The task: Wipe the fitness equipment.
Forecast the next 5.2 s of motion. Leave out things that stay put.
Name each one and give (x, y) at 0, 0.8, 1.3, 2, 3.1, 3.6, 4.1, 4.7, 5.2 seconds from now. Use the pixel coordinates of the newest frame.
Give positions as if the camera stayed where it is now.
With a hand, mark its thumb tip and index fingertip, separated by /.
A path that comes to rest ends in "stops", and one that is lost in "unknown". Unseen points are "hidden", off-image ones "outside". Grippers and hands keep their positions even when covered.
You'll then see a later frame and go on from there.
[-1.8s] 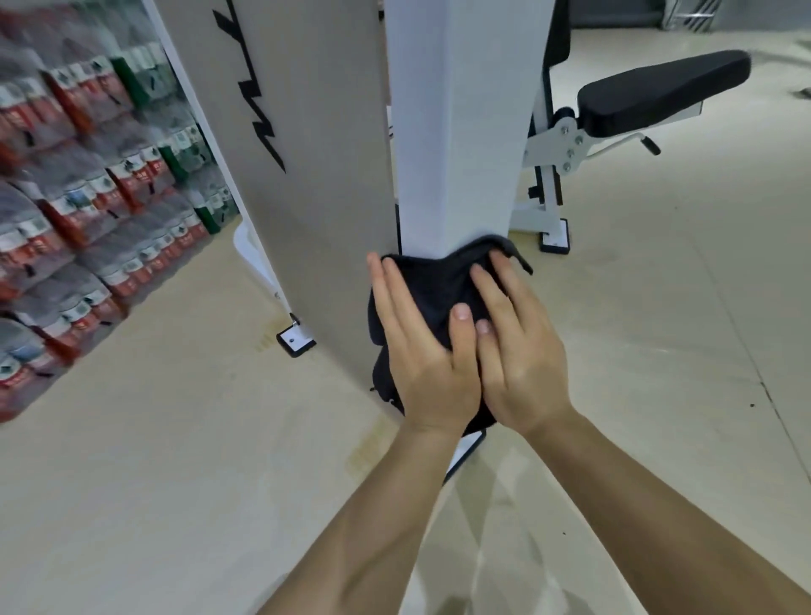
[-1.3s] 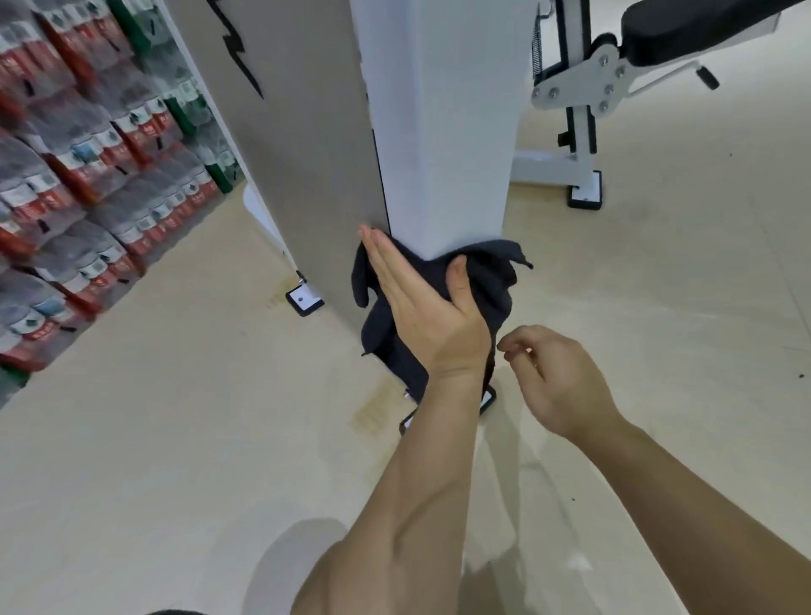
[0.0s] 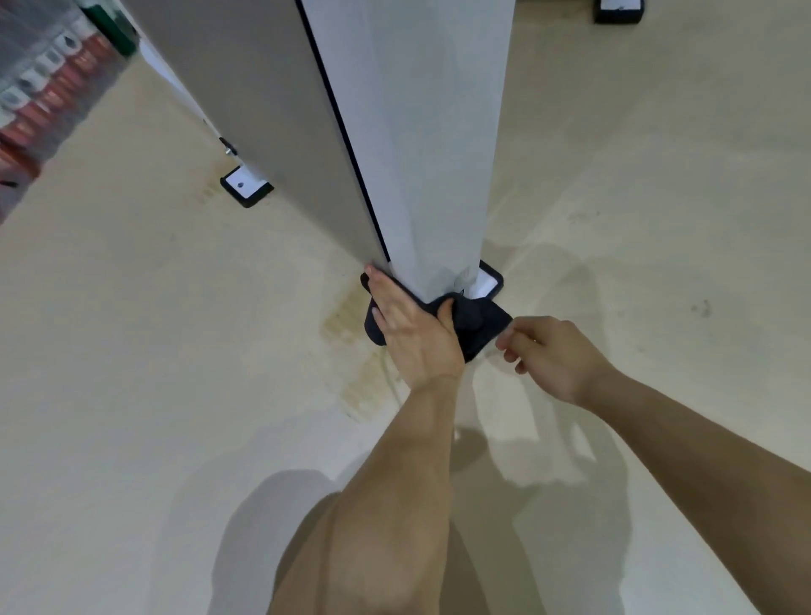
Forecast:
black cleaning cloth: (444, 320) (444, 320) (461, 363) hidden hidden hidden hidden hidden hidden
left hand: (446, 295)/(375, 267) (443, 282)/(373, 293) (431, 342)/(429, 363) unknown
right hand: (514, 337)/(500, 352) (510, 331)/(500, 355) (524, 364)/(512, 383) unknown

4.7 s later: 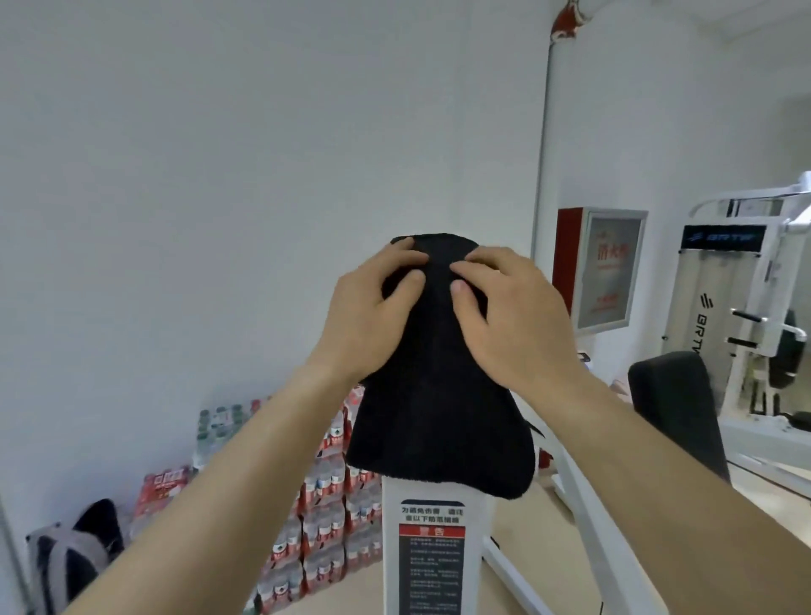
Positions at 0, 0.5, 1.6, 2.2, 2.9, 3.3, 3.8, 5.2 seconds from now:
black cleaning cloth: (435, 374) (422, 336) (403, 304) (403, 287) (405, 279) (409, 269) (408, 274) (411, 268)
left hand: (410, 270)/(425, 252) (403, 252)/(429, 234) (399, 229)/(428, 232) (404, 227)/(427, 236) (403, 228)/(424, 234) (408, 228)/(424, 234) stops
right hand: (458, 278)/(455, 256) (416, 272)/(432, 239) (389, 248)/(380, 237) (397, 243)/(417, 245) (404, 232)/(420, 239) (407, 230)/(423, 239) (405, 235)/(421, 239) (403, 229)/(422, 237)

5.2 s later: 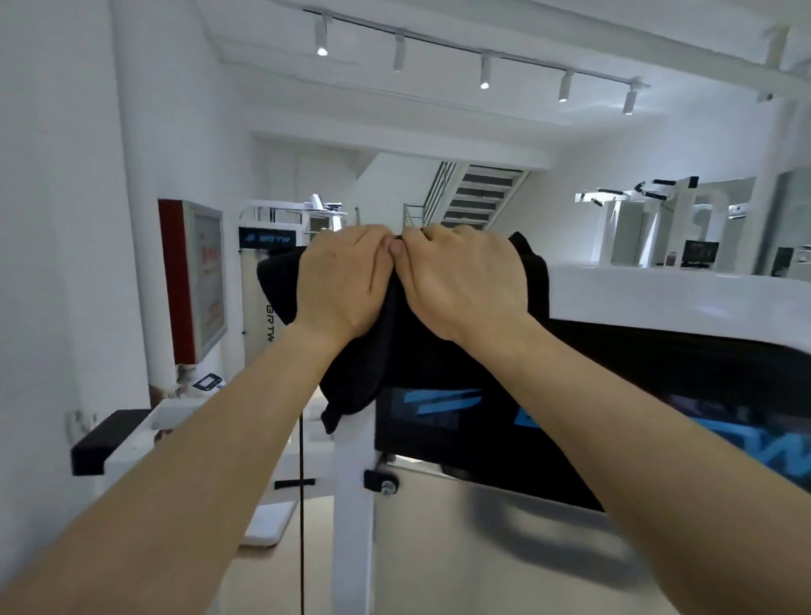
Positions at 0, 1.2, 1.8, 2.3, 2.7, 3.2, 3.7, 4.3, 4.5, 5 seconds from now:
black cleaning cloth: (399, 323) outside outside outside outside outside outside outside outside outside
left hand: (378, 235)/(380, 253) outside outside/(799, 275) outside/(797, 283) outside outside outside outside outside outside
right hand: (399, 240)/(425, 259) outside outside outside outside/(808, 318) outside/(768, 304) outside/(795, 322) outside outside/(799, 488) outside

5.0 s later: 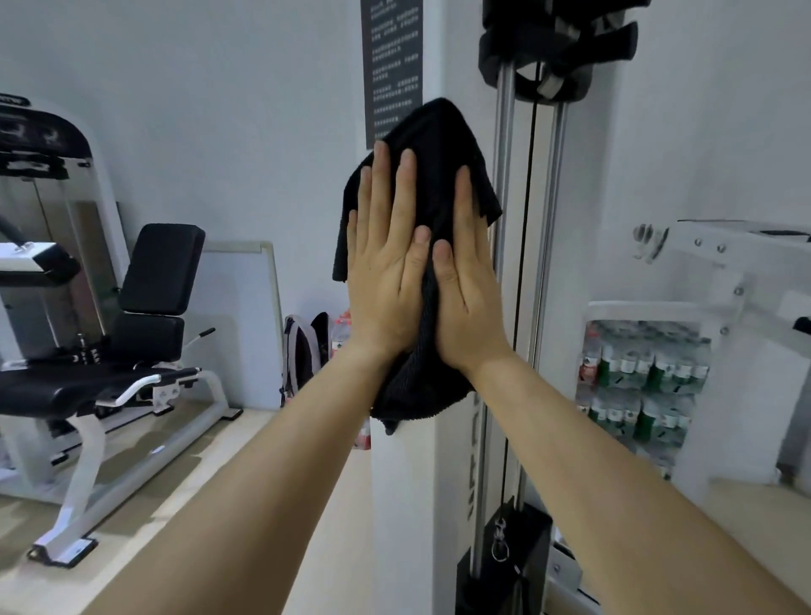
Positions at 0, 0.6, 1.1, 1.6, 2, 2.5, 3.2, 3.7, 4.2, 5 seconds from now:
black cleaning cloth: (424, 260) (420, 362) (424, 364) (425, 399) (420, 432) (421, 437) (424, 612) (425, 567) outside outside
left hand: (419, 220)/(396, 161) (424, 304)/(395, 250) (421, 322)/(400, 265) (416, 339)/(401, 283) (413, 385)/(392, 332) (418, 386)/(395, 332) (421, 580)/(400, 530) (418, 533)/(398, 483) outside/(405, 572) outside
right hand: (442, 233)/(465, 175) (430, 314)/(461, 253) (446, 331)/(467, 276) (439, 345)/(464, 286) (438, 394)/(462, 339) (437, 392)/(469, 336) (437, 593)/(458, 540) (439, 545)/(462, 484) (416, 571)/(463, 525) (417, 590)/(464, 557)

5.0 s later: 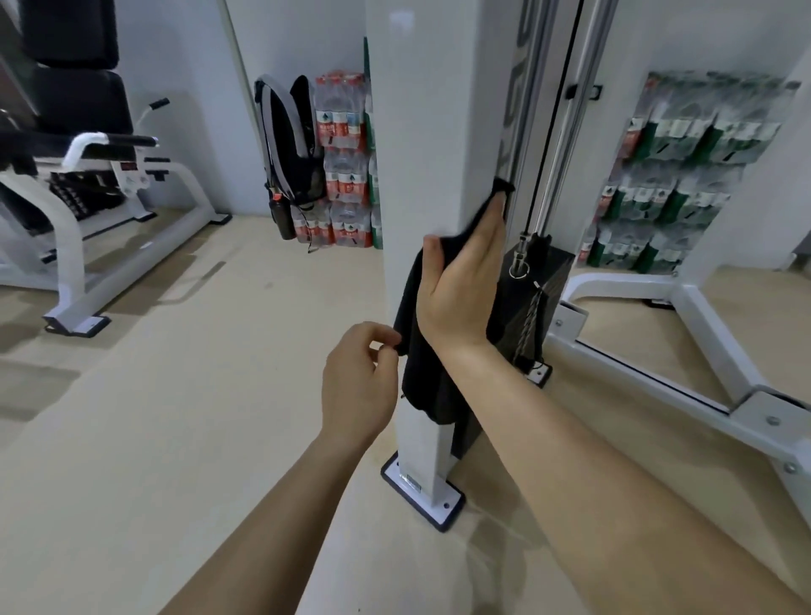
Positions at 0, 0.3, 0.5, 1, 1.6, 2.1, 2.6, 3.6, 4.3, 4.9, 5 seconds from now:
black cleaning cloth: (446, 311) (445, 339) (442, 373) (429, 452) (422, 501) (424, 475) (450, 263) hidden hidden hidden hidden
left hand: (381, 349)/(402, 341) (397, 366)/(408, 363) (402, 398)/(414, 398) (395, 445)/(405, 449) (384, 500)/(395, 498) (385, 467)/(395, 463) (389, 258)/(407, 251) unknown
right hand: (436, 229)/(496, 204) (431, 272)/(484, 246) (429, 325)/(475, 303) (425, 407)/(460, 395) (419, 476)/(454, 467) (423, 438)/(460, 432) (439, 170)/(505, 168) unknown

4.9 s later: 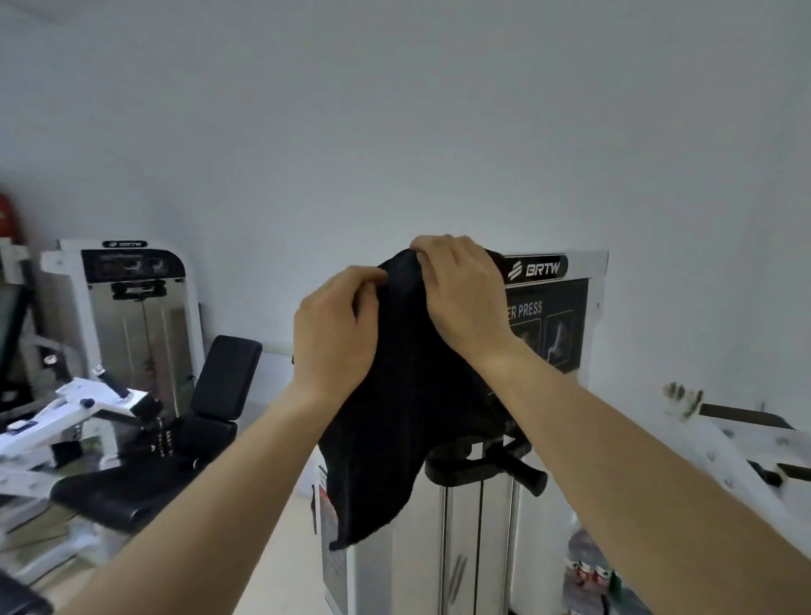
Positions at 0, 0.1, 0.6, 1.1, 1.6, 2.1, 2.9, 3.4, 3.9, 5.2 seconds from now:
black cleaning cloth: (403, 380) (406, 376) (445, 342) (437, 336) (468, 323) (541, 303) (513, 310) (558, 299) (539, 301) (368, 436)
left hand: (364, 283)/(382, 270) (387, 304)/(393, 274) (457, 258)/(432, 272) (461, 268)/(443, 267) (496, 248)/(471, 260) (568, 246)/(554, 253) (534, 251)/(512, 264) (569, 250)/(572, 249) (569, 245)/(550, 251) (353, 419)/(358, 361)
right hand: (426, 253)/(420, 247) (411, 274)/(407, 264) (470, 247)/(453, 251) (482, 241)/(459, 250) (500, 242)/(474, 254) (568, 241)/(544, 254) (546, 242)/(520, 251) (587, 237)/(589, 259) (572, 235)/(546, 257) (378, 406)/(407, 354)

